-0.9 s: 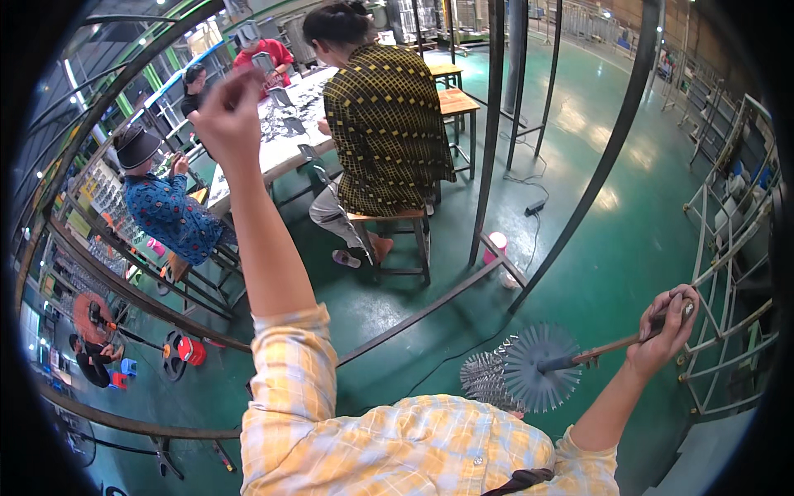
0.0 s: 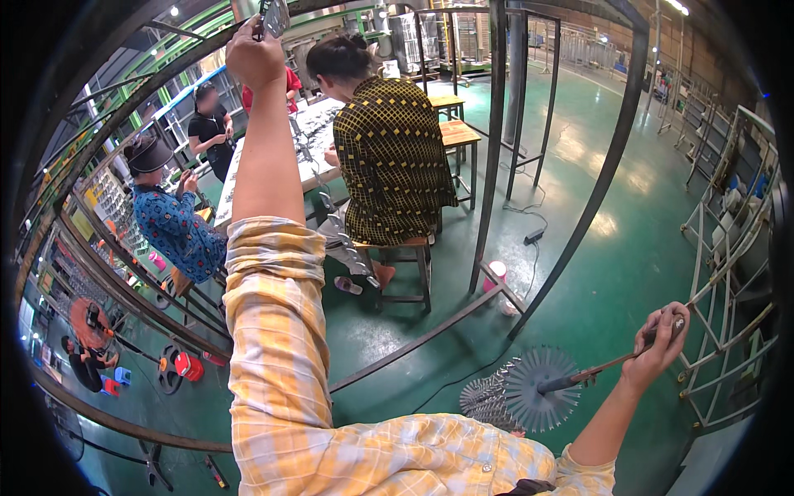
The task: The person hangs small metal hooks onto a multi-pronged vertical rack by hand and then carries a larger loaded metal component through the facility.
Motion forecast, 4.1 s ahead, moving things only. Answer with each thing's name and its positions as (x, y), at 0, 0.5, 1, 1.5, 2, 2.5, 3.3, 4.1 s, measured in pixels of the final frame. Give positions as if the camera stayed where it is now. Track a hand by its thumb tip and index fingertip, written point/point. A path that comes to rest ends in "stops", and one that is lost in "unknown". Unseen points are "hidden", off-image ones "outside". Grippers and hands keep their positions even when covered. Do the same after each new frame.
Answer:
multi-pronged metal rack with handle: (545, 387) (542, 388) (540, 388) (539, 388) (541, 390) (543, 392) (542, 398) (559, 399)
string of flat metal plates on hooks: (315, 186) (315, 191) (317, 174) (308, 177) (306, 172) (318, 199) (328, 206) (335, 191)
left hand: (266, 31)/(258, 18) (270, 26)/(257, 22) (275, 22)/(260, 20) (257, 22)/(251, 22) (267, 43)/(260, 43) (283, 80)/(266, 79) outside/(264, 3) outside

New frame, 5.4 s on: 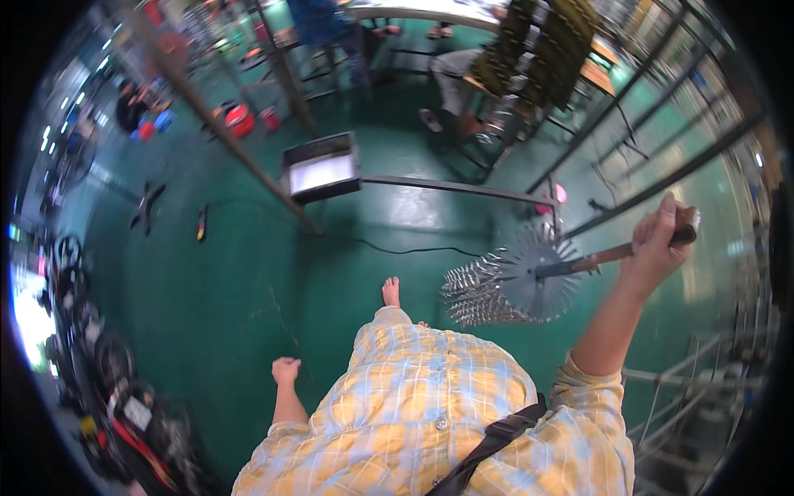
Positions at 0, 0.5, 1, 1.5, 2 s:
multi-pronged metal rack with handle: (540, 273) (437, 317) (273, 315) (168, 275) (134, 213)
left hand: (296, 363)/(291, 364) (307, 414)/(307, 415) (277, 445)/(278, 445) (264, 428)/(266, 429) (223, 396)/(225, 399)
right hand: (668, 197)/(665, 208) (589, 141)/(590, 172) (229, 110)/(255, 152) (96, 149)/(108, 158) (98, 111)/(104, 120)

